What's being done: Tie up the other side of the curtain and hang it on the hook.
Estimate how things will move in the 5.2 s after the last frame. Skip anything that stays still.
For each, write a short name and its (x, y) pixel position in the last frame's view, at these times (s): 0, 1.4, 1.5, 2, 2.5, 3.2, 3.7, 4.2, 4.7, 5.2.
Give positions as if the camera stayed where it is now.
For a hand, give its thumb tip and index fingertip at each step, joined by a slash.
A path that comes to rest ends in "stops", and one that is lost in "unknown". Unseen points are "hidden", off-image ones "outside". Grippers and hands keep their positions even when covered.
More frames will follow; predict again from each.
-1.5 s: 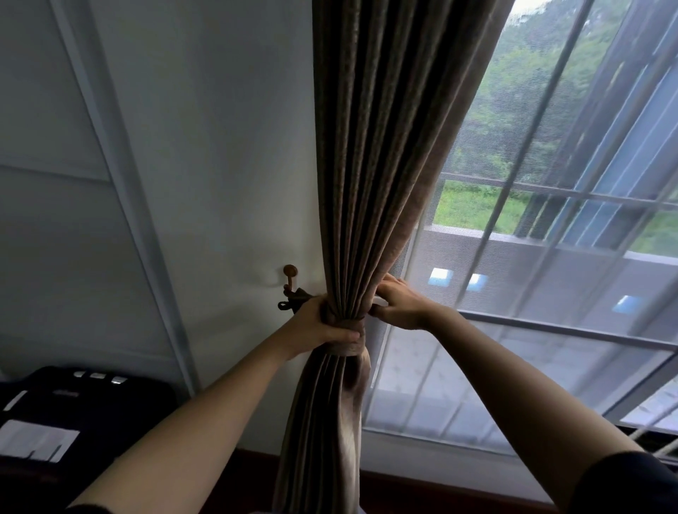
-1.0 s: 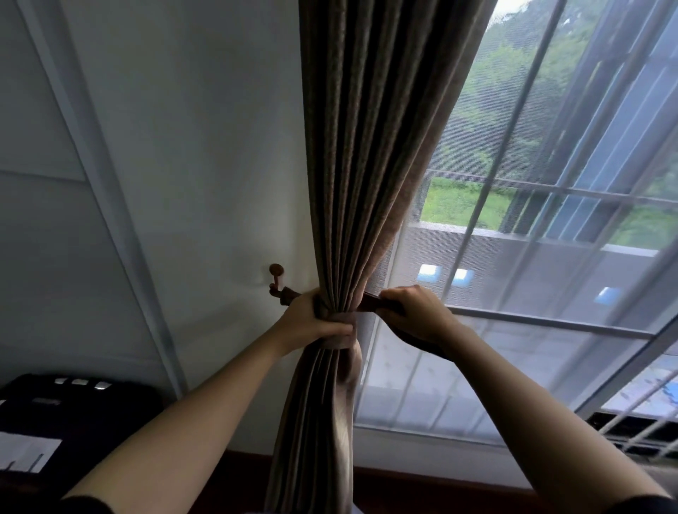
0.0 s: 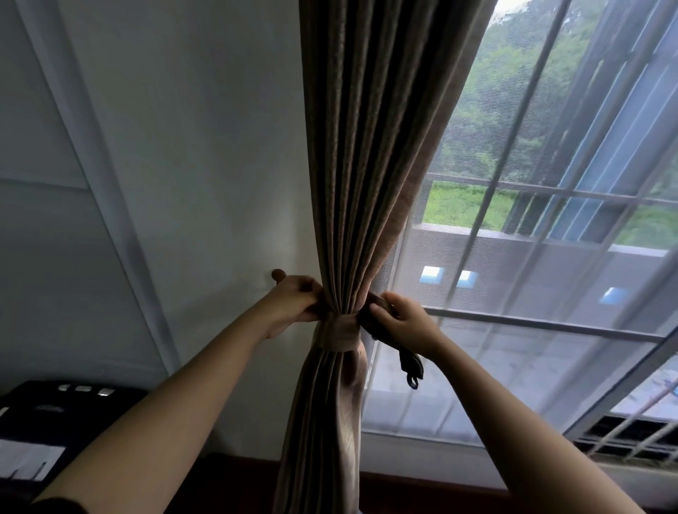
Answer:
brown pleated curtain: (352, 233) (355, 242) (355, 242) (357, 235) (337, 236) (331, 233) (328, 233) (328, 233) (337, 234) (340, 240)
brown fabric tieback: (340, 332) (336, 326) (331, 328) (305, 314) (258, 294) (254, 288) (258, 288) (253, 282) (263, 278) (270, 287)
left hand: (329, 295)/(328, 298) (341, 328)/(331, 328) (328, 325)/(329, 322) (307, 315)/(319, 308) (273, 291)/(261, 288) (285, 293)/(275, 288) (280, 299)/(276, 295) (277, 304)/(275, 298) (265, 294)/(267, 295) (299, 344)/(300, 342)
right hand: (371, 309)/(381, 318) (311, 369)/(311, 354) (304, 365)/(305, 358) (323, 299)/(357, 273) (302, 291)/(333, 282) (295, 283)/(334, 272) (296, 282)/(333, 272) (296, 281)/(331, 273) (304, 283)/(334, 269) (312, 356)/(326, 307)

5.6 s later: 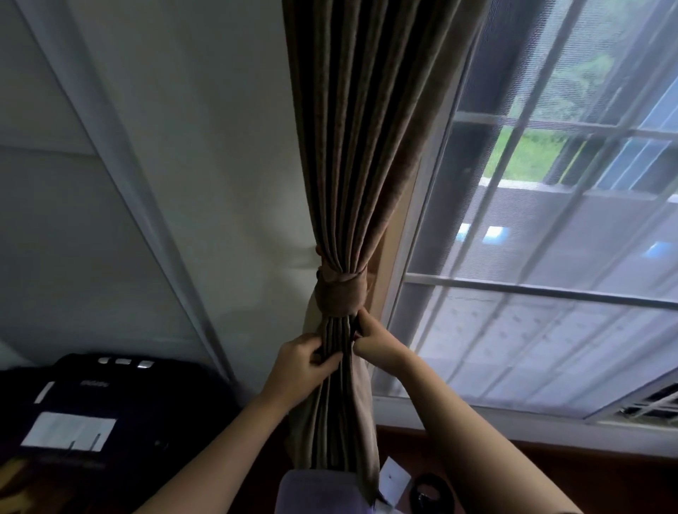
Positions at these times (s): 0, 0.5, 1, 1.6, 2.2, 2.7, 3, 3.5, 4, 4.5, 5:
brown pleated curtain: (350, 212) (387, 212) (385, 223) (332, 240) (368, 241) (377, 241) (361, 245) (352, 310) (342, 378) (341, 398) (330, 397)
left hand: (340, 352)/(331, 347) (358, 346)/(348, 346) (353, 345)/(347, 303) (309, 348)/(306, 290) (325, 359)/(326, 332) (342, 365)/(332, 369) (347, 375)/(339, 363) (342, 391)/(331, 385) (335, 435)/(326, 427) (331, 440)/(324, 427) (312, 432)/(310, 423)
right hand: (348, 350)/(335, 310) (389, 338)/(392, 325) (387, 362)/(384, 315) (305, 348)/(303, 336) (359, 377)/(359, 344) (397, 372)/(394, 372) (384, 390)/(382, 372) (370, 408)/(371, 380) (362, 447)/(365, 415) (351, 448)/(369, 418) (336, 449)/(340, 431)

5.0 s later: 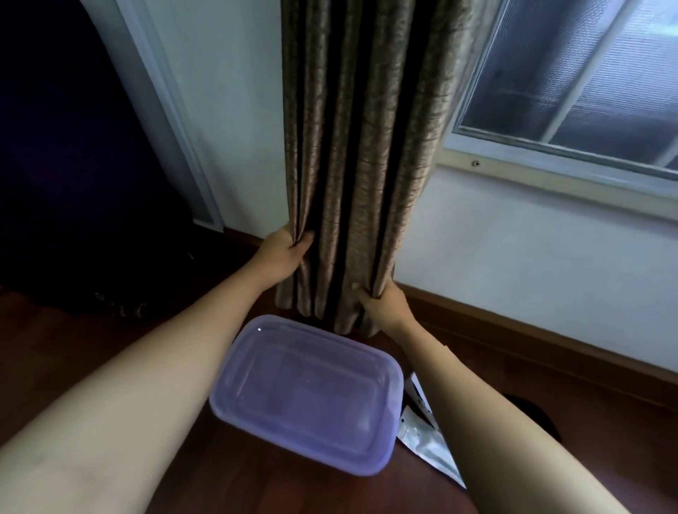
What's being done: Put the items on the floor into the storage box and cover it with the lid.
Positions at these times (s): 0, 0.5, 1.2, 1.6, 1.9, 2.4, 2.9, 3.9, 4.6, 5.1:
brown pleated curtain: (360, 159) (351, 270) stops
purple plastic storage box: (307, 396) (307, 396) (288, 416) outside outside outside outside outside outside outside
purple plastic lid: (306, 391) (306, 391) (289, 407) (390, 511) outside outside outside outside outside outside
small white cardboard box: (418, 397) (418, 397) (418, 397) (418, 397) (418, 397) (418, 397) (418, 397) (418, 397) (418, 397) (449, 388)
left hand: (310, 231)/(313, 224) (305, 314)/(281, 281) (227, 386)/(215, 380) (306, 491)/(287, 470) outside/(349, 508) outside/(383, 502) (425, 490)/(398, 472) (465, 457)/(440, 420) (424, 478)/(425, 445) (470, 427)/(465, 377)
right hand: (353, 284)/(367, 264) (357, 365)/(408, 335) (353, 425)/(405, 394) outside/(510, 508) outside outside outside outside outside outside

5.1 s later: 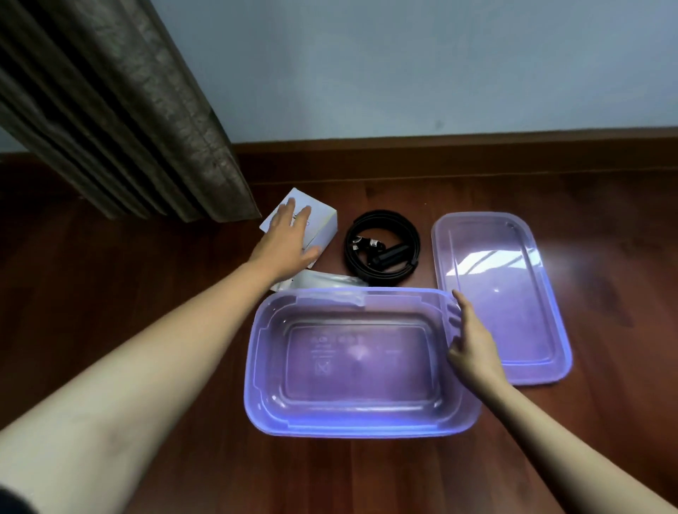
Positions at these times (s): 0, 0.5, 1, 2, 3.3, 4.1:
small white cardboard box: (304, 224) (314, 210) (334, 342) (312, 340) stops
coiled black cable: (381, 248) (381, 248) (381, 248) (381, 248) (402, 350) (405, 346)
left hand: (320, 244)/(307, 203) (324, 219)/(315, 184) (347, 372)/(342, 321) (360, 257)/(341, 227) (381, 326)/(382, 311) (366, 325)/(376, 308)
right hand: (459, 343)/(456, 291) (459, 340)/(454, 290) (461, 340)/(454, 291) (457, 339)/(453, 292) (457, 315)/(452, 292) (429, 347)/(454, 293)

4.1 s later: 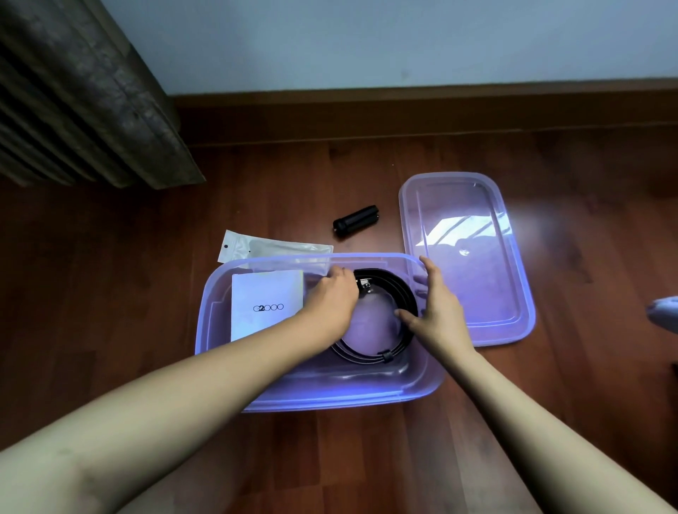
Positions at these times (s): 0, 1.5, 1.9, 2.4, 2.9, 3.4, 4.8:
small black cylinder: (355, 220) (287, 378) (282, 374) stops
flat white plastic packet: (275, 252) (275, 252) (275, 252) (286, 251) (321, 219) (313, 270) (360, 284)
left hand: (330, 296)/(341, 278) (257, 385)/(256, 389) (273, 324)/(271, 305) (244, 252)/(229, 241) (284, 201)/(305, 199) (310, 221)/(296, 209) (323, 302)/(333, 300)
right hand: (397, 315)/(422, 258) (409, 298)/(421, 258) (410, 298)/(421, 259) (406, 299)/(420, 259) (376, 253)/(399, 210) (351, 294)/(326, 279) (428, 270)/(429, 253)

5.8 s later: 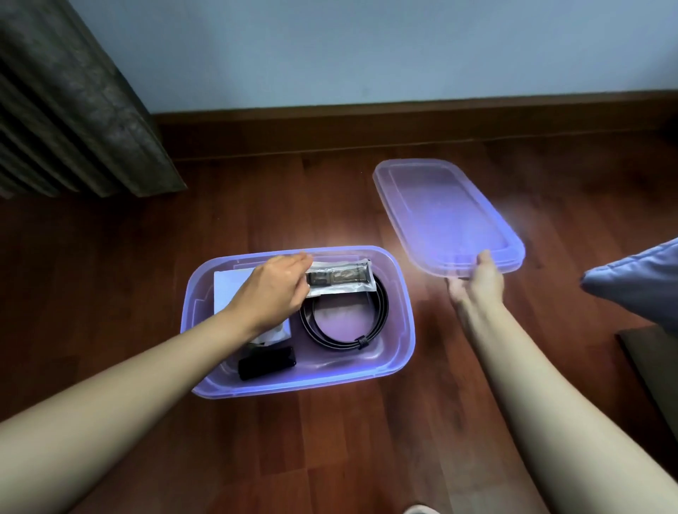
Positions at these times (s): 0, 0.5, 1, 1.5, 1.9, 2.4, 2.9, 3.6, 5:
purple plastic storage box: (298, 322) (298, 322) (301, 326) (299, 321) (298, 320) (301, 321) (303, 321) outside outside
purple plastic lid: (447, 215) (334, 231) (302, 317) (300, 314) (299, 312) (301, 313) (303, 314) outside outside
small white cardboard box: (239, 297) (239, 297) (239, 297) (239, 297) (239, 297) (239, 297) (241, 303) outside outside
coiled black cable: (344, 309) (344, 309) (344, 309) (344, 309) (344, 309) (344, 309) (344, 309) (58, 297) outside
small black cylinder: (267, 362) (267, 362) (267, 362) (267, 362) (267, 362) (267, 362) (259, 354) outside hidden
flat white plastic packet: (334, 278) (334, 278) (334, 278) (334, 278) (334, 278) (334, 278) (334, 280) (18, 261) outside
left hand: (303, 279)/(307, 266) (181, 188)/(237, 195) (185, 297)/(180, 275) (188, 288)/(190, 268) (192, 262)/(217, 291) (191, 264)/(212, 285) (194, 300)/(194, 342) outside outside
right hand: (474, 250)/(475, 249) (439, 248)/(418, 246) (398, 281)/(388, 266) (392, 280)/(393, 267) (383, 259)/(377, 269) (384, 260)/(384, 270) (391, 295)/(394, 314) (63, 270)/(111, 264) outside

